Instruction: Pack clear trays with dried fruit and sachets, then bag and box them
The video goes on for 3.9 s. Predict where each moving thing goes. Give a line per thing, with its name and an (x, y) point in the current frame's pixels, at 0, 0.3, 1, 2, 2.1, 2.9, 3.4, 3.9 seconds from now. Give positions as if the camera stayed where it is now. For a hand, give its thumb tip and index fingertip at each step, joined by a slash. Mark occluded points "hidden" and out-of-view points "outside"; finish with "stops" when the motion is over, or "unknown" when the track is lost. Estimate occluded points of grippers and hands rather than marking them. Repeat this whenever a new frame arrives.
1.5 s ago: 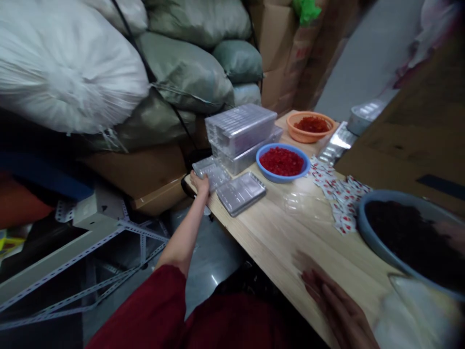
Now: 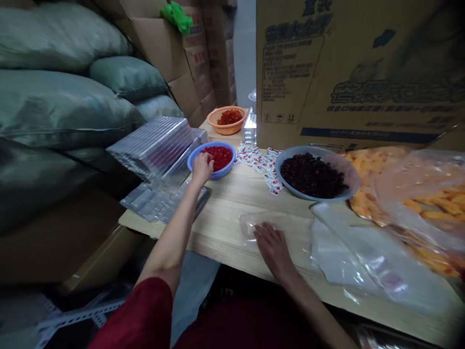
clear plastic compartment tray: (263, 228) (266, 226) (269, 218) stops
red dried fruit piece: hidden hidden hidden (255, 187) (259, 191) (280, 213) stops
dark dried fruit piece: hidden hidden hidden hidden hidden (322, 182) (275, 206) (275, 214)
left hand: (215, 164)/(215, 163) (226, 157)/(224, 156) (225, 167)/(226, 168) (254, 187)/(254, 188) unknown
right hand: (262, 242)/(251, 235) (261, 252)/(258, 236) (327, 220)/(323, 212) (302, 222)/(297, 214) (322, 201)/(316, 196) (322, 179)/(322, 181) (278, 206)/(276, 208) (289, 206)/(283, 205)

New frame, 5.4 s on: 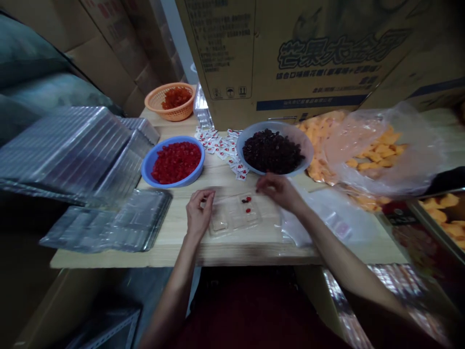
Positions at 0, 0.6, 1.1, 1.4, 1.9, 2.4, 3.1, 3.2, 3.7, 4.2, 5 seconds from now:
dark dried fruit piece: (257, 189) (250, 208) (249, 212) stops
red dried fruit piece: hidden hidden hidden hidden hidden (187, 171) (249, 223) stops
left hand: (213, 195)/(216, 195) (188, 173)/(186, 170) (181, 158)/(179, 158) (221, 185)/(224, 182) (185, 171)/(187, 170) (187, 170)/(186, 170) (247, 224)/(250, 225) (247, 224)/(250, 227) (205, 189)/(206, 188) (111, 203)/(112, 198) (240, 177)/(239, 163)
right hand: (260, 186)/(258, 186) (259, 210)/(249, 211) (261, 151)/(258, 153) (270, 149)/(267, 150) (277, 156)/(277, 154) (250, 233)/(241, 226) (262, 243)/(252, 239) (262, 243)/(252, 240) (276, 232)/(270, 220) (318, 228)/(316, 217) (252, 192)/(248, 191)

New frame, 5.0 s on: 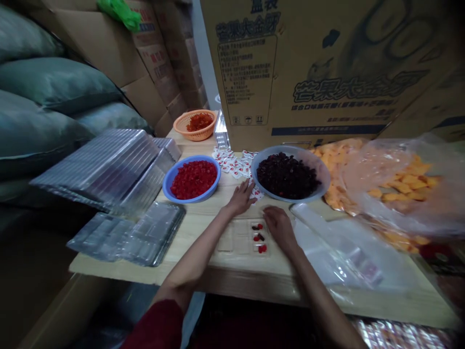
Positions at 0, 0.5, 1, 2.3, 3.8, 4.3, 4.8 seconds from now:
small white and red sachet: hidden (248, 191) (243, 229) (248, 239) (240, 233) stops
small white and red sachet: hidden hidden (252, 198) (255, 249) (242, 253) stops
left hand: (255, 198)/(253, 183) (252, 193)/(251, 190) (243, 229)/(240, 230) (253, 245)/(248, 242) unknown
right hand: (266, 215)/(262, 212) (263, 202)/(258, 194) (254, 201)/(253, 197) (263, 258)/(258, 254) outside unknown

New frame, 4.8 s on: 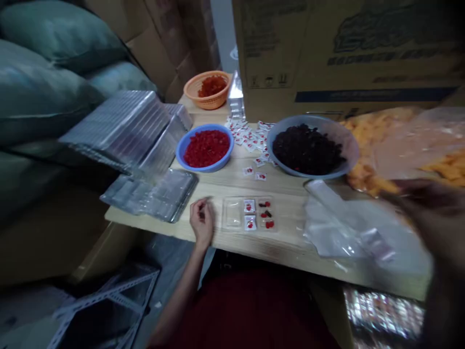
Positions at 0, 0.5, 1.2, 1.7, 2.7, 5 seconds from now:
left hand: (208, 206)/(208, 201) (201, 213)/(204, 210) (197, 181)/(200, 177) (230, 206)/(232, 201) (225, 203)/(225, 196) (339, 197)/(334, 191)

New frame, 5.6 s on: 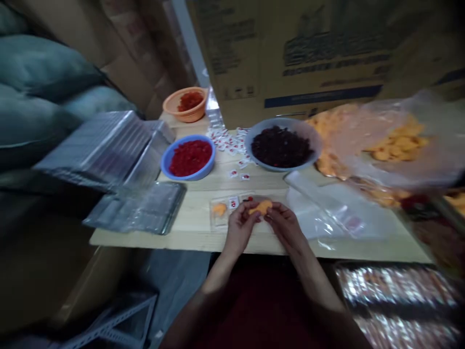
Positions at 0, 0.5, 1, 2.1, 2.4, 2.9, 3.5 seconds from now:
orange dried mango piece: (261, 207) (212, 221) (205, 216) (213, 214) (217, 220) stops
left hand: (261, 210)/(259, 205) (212, 221)/(215, 217) (207, 216)/(205, 220) (213, 221)/(211, 219) (212, 221)/(217, 219) (213, 220)/(215, 217) (201, 216)/(206, 203)
right hand: (267, 210)/(267, 207) (228, 217)/(225, 214) (227, 218)/(223, 218) (227, 214)/(221, 219) (227, 215)/(222, 220) (220, 221)/(219, 226) (227, 219)/(221, 218)

